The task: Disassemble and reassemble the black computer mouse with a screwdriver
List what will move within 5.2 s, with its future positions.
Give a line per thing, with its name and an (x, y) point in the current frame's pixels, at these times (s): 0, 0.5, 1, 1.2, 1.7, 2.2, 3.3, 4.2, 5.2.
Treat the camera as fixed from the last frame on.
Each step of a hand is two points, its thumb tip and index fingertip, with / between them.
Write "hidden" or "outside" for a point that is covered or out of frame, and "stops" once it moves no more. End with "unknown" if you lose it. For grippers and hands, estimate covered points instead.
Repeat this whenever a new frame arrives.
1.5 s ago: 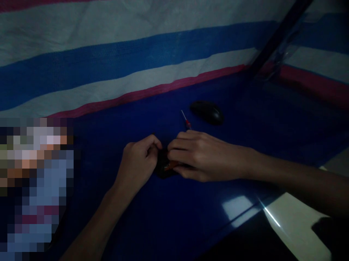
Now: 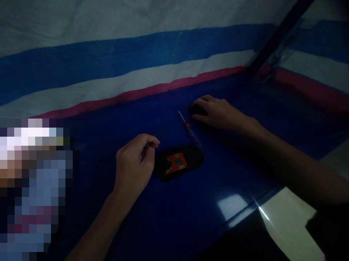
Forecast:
black mouse top shell: (201, 111) (179, 161) (174, 160) (174, 159) (177, 163) (172, 158) (169, 154) stops
black mouse base: (179, 162) hidden hidden hidden hidden (174, 170) (170, 167) stops
left hand: (149, 146)/(159, 145) (135, 143)/(146, 138) (138, 141)/(148, 139) (140, 141)/(149, 137) (148, 140)/(156, 137) (158, 135)/(167, 137) (150, 132)/(158, 139) (154, 134)/(160, 140) (153, 132)/(161, 138)
right hand: (194, 116)/(192, 107) (191, 174)/(167, 159) (188, 173)/(165, 161) (187, 173)/(164, 161) (189, 173)/(165, 161) (183, 170)/(161, 155) (175, 175)/(159, 139) (174, 177)/(157, 141) (177, 174)/(160, 141)

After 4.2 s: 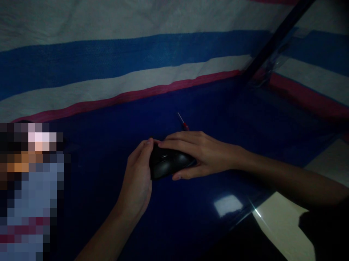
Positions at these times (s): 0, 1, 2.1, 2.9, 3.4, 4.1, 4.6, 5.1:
black mouse top shell: (171, 160) (172, 159) (174, 158) (174, 159) (175, 158) (175, 158) (178, 153) (146, 136)
black mouse base: (171, 173) (171, 171) (176, 171) (176, 171) (177, 169) (177, 169) (183, 165) (152, 147)
left hand: (154, 138)/(161, 144) (154, 136)/(162, 142) (161, 137)/(164, 144) (155, 140)/(163, 145) (160, 136)/(167, 141) (158, 136)/(166, 143) (178, 152)/(170, 141) (150, 134)/(147, 128)
right hand: (176, 182)/(159, 145) (178, 178)/(161, 146) (174, 135)/(164, 139) (175, 134)/(166, 143) (174, 134)/(167, 138) (174, 134)/(167, 141) (176, 133)/(171, 138) (192, 113)/(195, 116)

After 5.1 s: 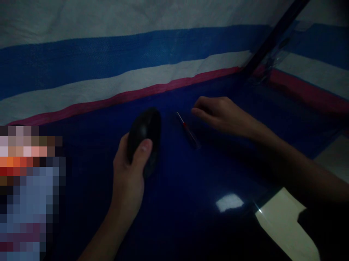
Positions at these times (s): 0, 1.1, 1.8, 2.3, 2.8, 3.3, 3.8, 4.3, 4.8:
black mouse base: (151, 149) (160, 175) (163, 177) (162, 178) (162, 179) (161, 178) (160, 179) (159, 186) (160, 185)
small silver screw: hidden (158, 127) (160, 143) hidden hidden hidden (159, 133) hidden hidden
left hand: (147, 136)/(145, 130) (159, 143)/(158, 139) (162, 141)/(160, 134) (161, 141)/(161, 136) (161, 140)/(162, 137) (157, 138)/(160, 137) (161, 139)/(160, 138) (165, 141)/(165, 142) (164, 140)/(165, 142)
right hand: (192, 112)/(195, 116) (187, 138)/(181, 131) (189, 139)/(182, 131) (189, 135)/(182, 128) (189, 136)/(181, 128) (189, 134)/(182, 127) (189, 136)/(182, 129) (195, 140)/(190, 133) (196, 135)/(184, 125)

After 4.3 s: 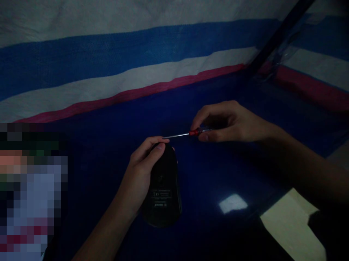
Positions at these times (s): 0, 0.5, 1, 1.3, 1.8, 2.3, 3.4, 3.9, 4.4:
screwdriver with clear and red handle: (197, 132) (195, 125) (192, 120) (192, 119) (193, 119) (193, 119) (202, 120) (214, 123) (183, 116)
small silver screw: hidden hidden hidden hidden hidden hidden (154, 130) (167, 145) hidden
left hand: (167, 141)/(168, 142) (167, 139)/(168, 141) (167, 141)/(168, 139) (169, 144)/(169, 141) (168, 144)/(169, 141) (169, 143)/(169, 140) (163, 144)/(169, 136) (169, 143)/(173, 141) (156, 140)/(162, 136)
right hand: (199, 140)/(194, 132) (201, 134)/(187, 124) (198, 125)/(191, 119) (198, 124)/(192, 118) (198, 123)/(192, 118) (198, 123)/(193, 118) (218, 131)/(212, 123) (216, 126)/(218, 117) (198, 144)/(183, 145)

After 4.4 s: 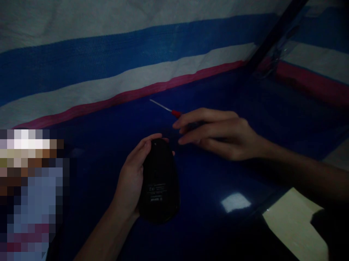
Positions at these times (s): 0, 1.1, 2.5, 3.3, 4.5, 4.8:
black mouse base: (159, 181) (168, 168) (154, 175) (159, 183) (174, 199) (172, 199)
screwdriver with clear and red handle: (180, 116) hidden (165, 167) (210, 114) (248, 138) (237, 132)
left hand: (154, 141)/(160, 136) (168, 138)/(166, 138) (148, 140)/(151, 134) (148, 136)/(161, 138) (190, 160)/(186, 163) (187, 157)/(186, 161)

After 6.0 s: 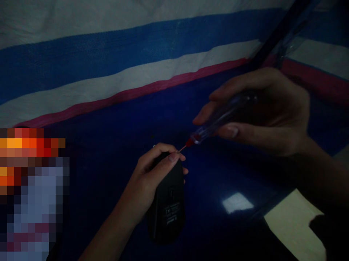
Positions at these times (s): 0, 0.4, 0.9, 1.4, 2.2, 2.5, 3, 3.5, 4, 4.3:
screwdriver with clear and red handle: (218, 122) (230, 125) (244, 132) (243, 129) (223, 117) (239, 125) (187, 112) (239, 132) (240, 137) (242, 137)
left hand: (181, 151)/(181, 158) (186, 156)/(183, 160) (187, 157)/(186, 163) (187, 159)/(188, 163) (185, 155)/(185, 163) (188, 157)/(187, 162) (190, 162)/(193, 174) (186, 157)/(186, 163) (185, 154)/(187, 166) (188, 157)/(187, 162)
right hand: (219, 134)/(218, 96) (221, 158)/(209, 110) (217, 169)/(220, 132) (211, 164)/(216, 133) (215, 148)/(199, 113) (209, 157)/(226, 132) (215, 141)/(188, 108) (202, 160)/(212, 147) (207, 177)/(194, 143) (199, 168)/(214, 144)

